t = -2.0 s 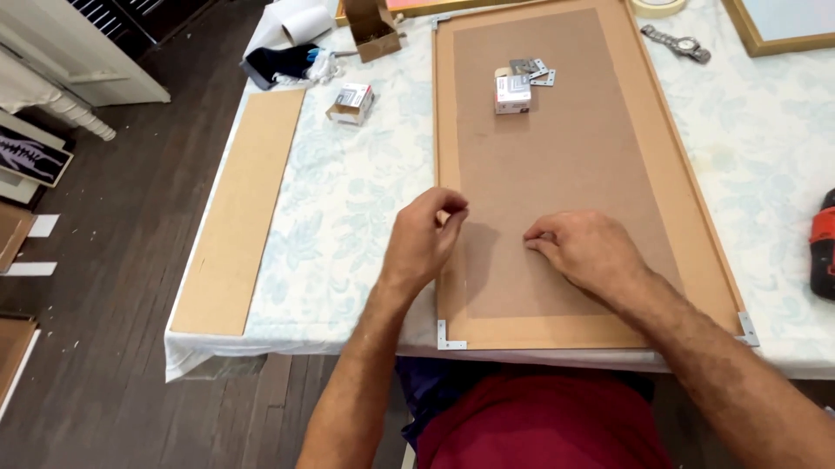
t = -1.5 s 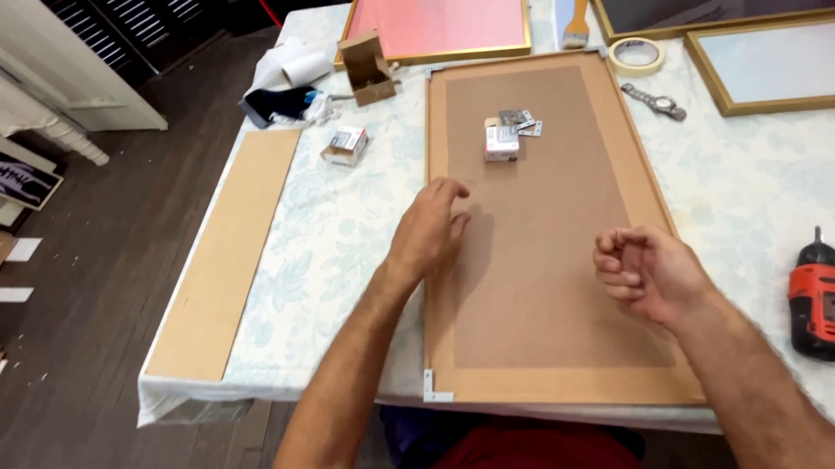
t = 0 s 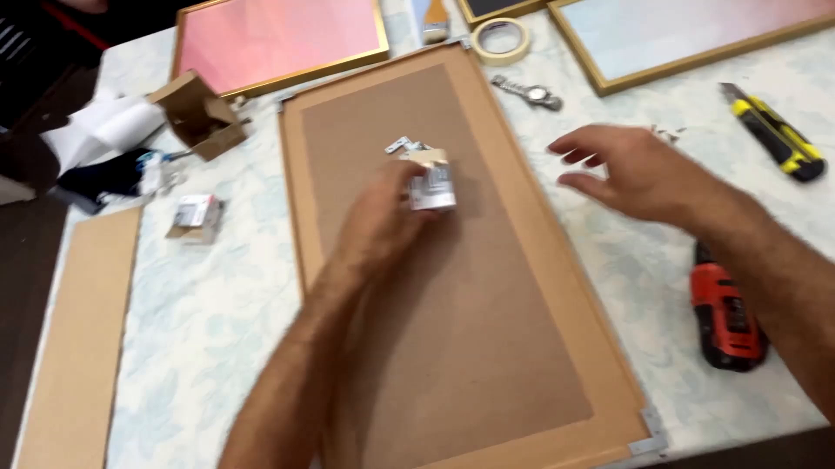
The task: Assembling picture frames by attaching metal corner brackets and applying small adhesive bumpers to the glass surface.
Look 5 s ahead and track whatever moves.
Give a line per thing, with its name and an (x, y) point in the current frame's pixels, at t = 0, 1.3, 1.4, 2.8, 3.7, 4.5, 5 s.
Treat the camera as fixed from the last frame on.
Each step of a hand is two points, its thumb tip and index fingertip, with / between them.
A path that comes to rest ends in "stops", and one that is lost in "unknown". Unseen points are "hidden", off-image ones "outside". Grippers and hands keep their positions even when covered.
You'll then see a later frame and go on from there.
small white cardboard hardware box: (432, 185) (193, 294) (190, 298) (178, 304) (191, 293) (201, 291) (198, 303)
bunch of metal corner brackets: (404, 146) (423, 171) (420, 171) (427, 189) (425, 193) (539, 159) (628, 187)
left hand: (429, 214)/(425, 173) (218, 310)/(190, 273) (215, 315)/(188, 275) (197, 321)/(172, 288) (211, 316)/(185, 282) (212, 311)/(185, 276) (208, 348)/(168, 305)
right hand: (564, 181)/(554, 153) (405, 169)/(429, 178) (415, 168)/(434, 183) (424, 194)/(442, 190) (424, 198)/(431, 194) (525, 169)/(528, 155) (622, 196)/(631, 180)

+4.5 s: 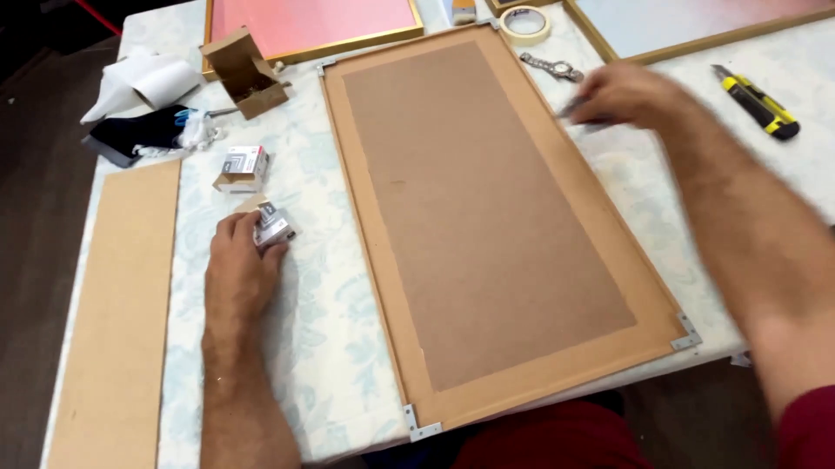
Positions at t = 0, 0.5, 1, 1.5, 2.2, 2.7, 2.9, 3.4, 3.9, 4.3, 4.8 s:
large gold picture frame with brown backing: (476, 202) (476, 202) (476, 202) (476, 202) (484, 201) (514, 273) (527, 309) (571, 312) (662, 339) (745, 264) outside
bunch of metal corner brackets: (581, 113) (654, 138) stops
left hand: (281, 245)/(253, 212) (287, 272)/(251, 228) (342, 416)/(345, 399) (338, 423)/(344, 418) outside/(440, 459) outside outside unknown
right hand: (571, 120)/(573, 108) (665, 132)/(669, 121) (672, 314)/(665, 288) (686, 313)/(668, 295) (677, 381)/(680, 346) outside outside outside outside outside outside

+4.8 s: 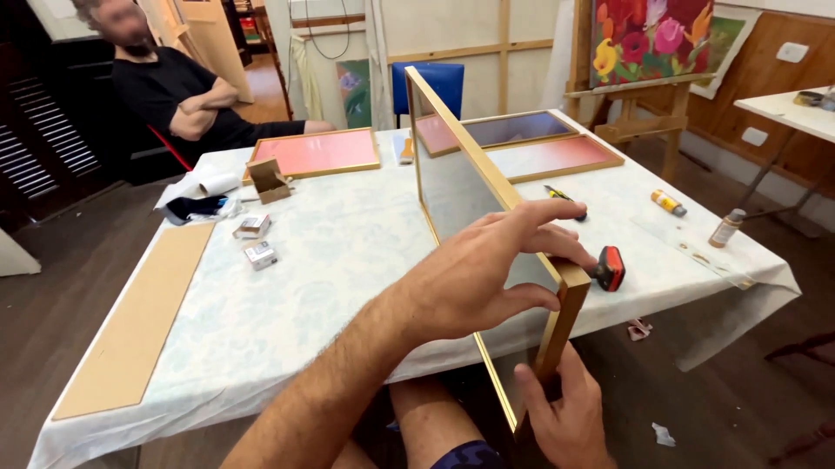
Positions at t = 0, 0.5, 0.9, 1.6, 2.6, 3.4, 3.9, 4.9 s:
large gold picture frame with brown backing: (476, 215) (501, 242) (540, 255) (451, 300) (388, 279) (381, 289) (381, 289) (376, 260)
left hand: (558, 307)/(576, 221) (451, 379)/(455, 383) (473, 357)/(510, 361) (346, 392)/(363, 384) (269, 386)/(313, 379) outside/(318, 455) outside/(321, 449) (363, 447)/(357, 426)
right hand: (524, 368)/(536, 356) (574, 325)/(619, 239) (603, 326)/(613, 289) (548, 388)/(556, 355) (465, 372)/(460, 356) (442, 462)/(442, 460) (446, 461)/(446, 460) unknown

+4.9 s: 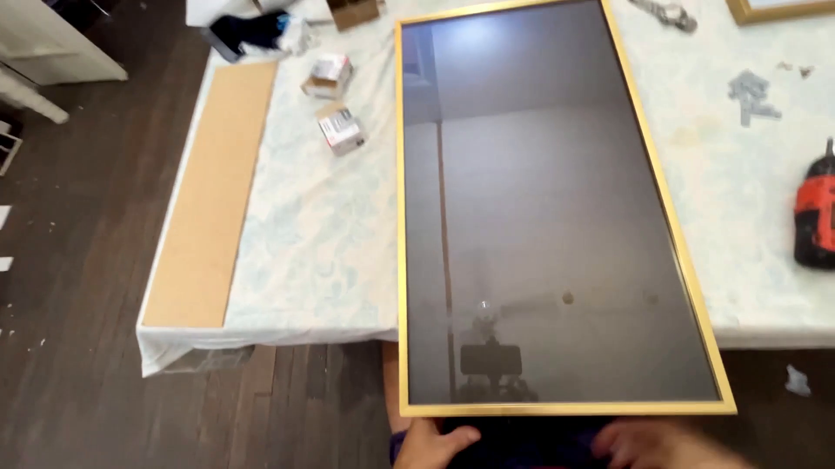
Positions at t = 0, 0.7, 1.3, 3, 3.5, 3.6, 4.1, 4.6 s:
large gold picture frame with brown backing: (538, 195) (531, 230) (555, 200) outside (816, 249) (817, 289) (739, 328) (637, 374)
left hand: (476, 426)/(467, 385) (457, 431)/(432, 380) outside/(556, 465) outside outside outside outside outside

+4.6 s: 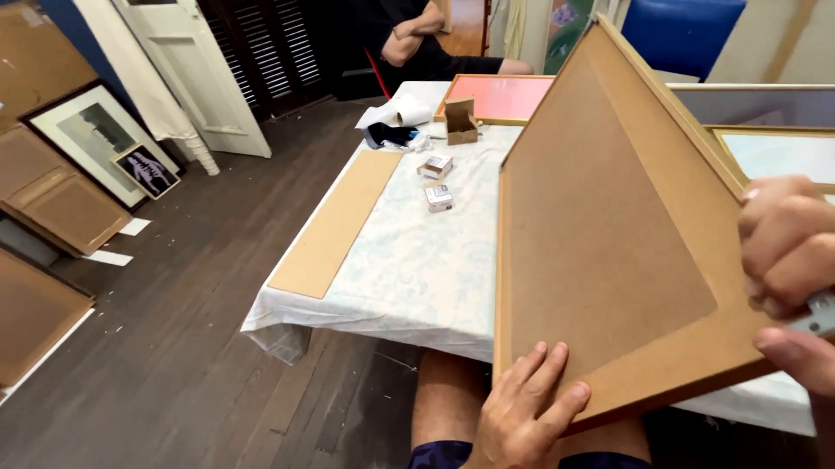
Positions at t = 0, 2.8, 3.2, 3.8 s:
large gold picture frame with brown backing: (613, 234) hidden (600, 239) (643, 241)
right hand: (760, 338)/(776, 308) outside outside outside/(802, 433)

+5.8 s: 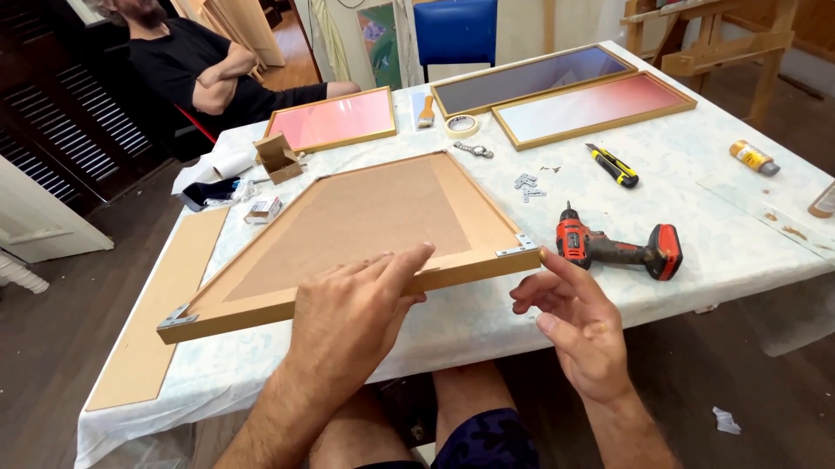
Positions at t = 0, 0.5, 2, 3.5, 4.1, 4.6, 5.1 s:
large gold picture frame with brown backing: (368, 224) (371, 226) (424, 226) (416, 229) stops
left hand: (420, 293)/(424, 250) (418, 293)/(425, 252) (382, 327)/(403, 291) (369, 336)/(389, 289) stops
right hand: (543, 319)/(544, 254) (541, 324)/(543, 264) (532, 360)/(533, 299) (494, 365)/(505, 310) (494, 369)/(503, 312) (491, 368)/(498, 313) (495, 367)/(505, 314)

